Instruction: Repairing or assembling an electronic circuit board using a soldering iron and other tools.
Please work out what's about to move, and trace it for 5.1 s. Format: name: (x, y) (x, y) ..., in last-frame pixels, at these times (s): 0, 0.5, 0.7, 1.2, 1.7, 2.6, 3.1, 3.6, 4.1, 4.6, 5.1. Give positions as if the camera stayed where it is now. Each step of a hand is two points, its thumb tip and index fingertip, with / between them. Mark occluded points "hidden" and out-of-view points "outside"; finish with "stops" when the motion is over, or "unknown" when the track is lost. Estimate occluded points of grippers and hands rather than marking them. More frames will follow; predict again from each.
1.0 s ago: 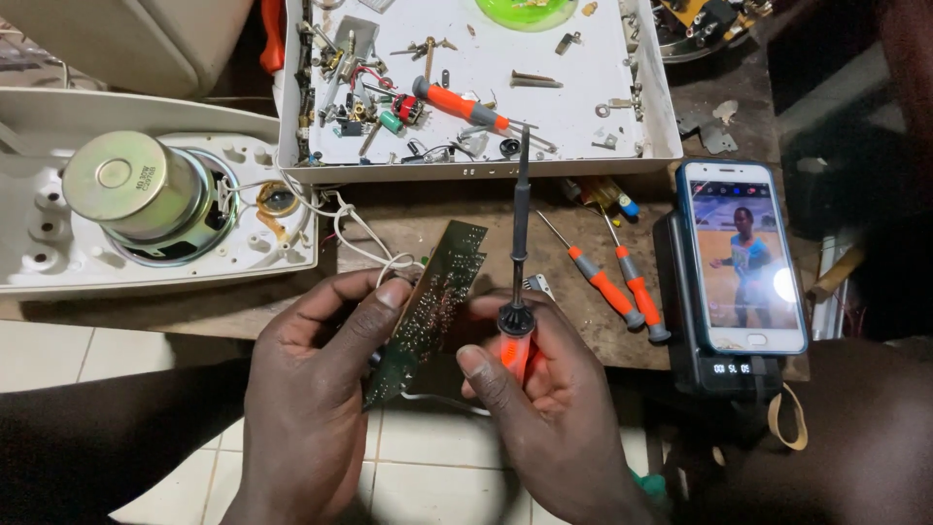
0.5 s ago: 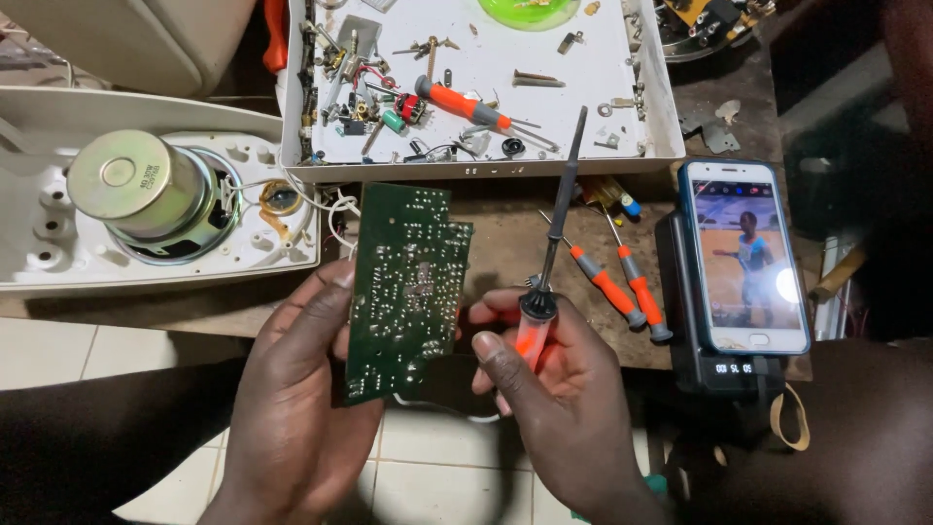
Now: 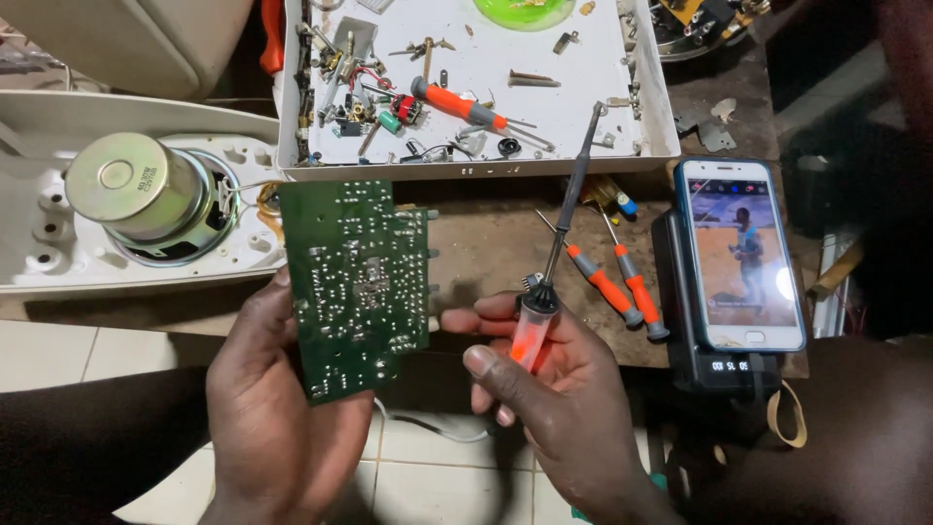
green circuit board: (357, 287) (338, 285) (335, 281) (331, 284) (393, 294) (427, 310) (442, 314) (450, 294) (447, 313) stops
soldering iron with red handle: (547, 281) (554, 287) (570, 278) (562, 296) (548, 291) (549, 302) (553, 299) (550, 297) (541, 301) stops
left hand: (294, 275)/(338, 249) (278, 274)/(330, 247) (278, 272)/(330, 252) (281, 273)/(331, 247) (341, 277)/(346, 269) (398, 295)/(386, 287) (423, 303)/(396, 300) (417, 304)/(360, 269) (426, 309)/(427, 293) stops
right hand: (473, 358)/(480, 318) (482, 350)/(480, 320) (494, 342)/(495, 316) (484, 353)/(479, 332) (484, 343)/(473, 330) (480, 356)/(477, 335) (478, 355)/(486, 322) (476, 359)/(487, 324) (464, 368)/(475, 331) stops

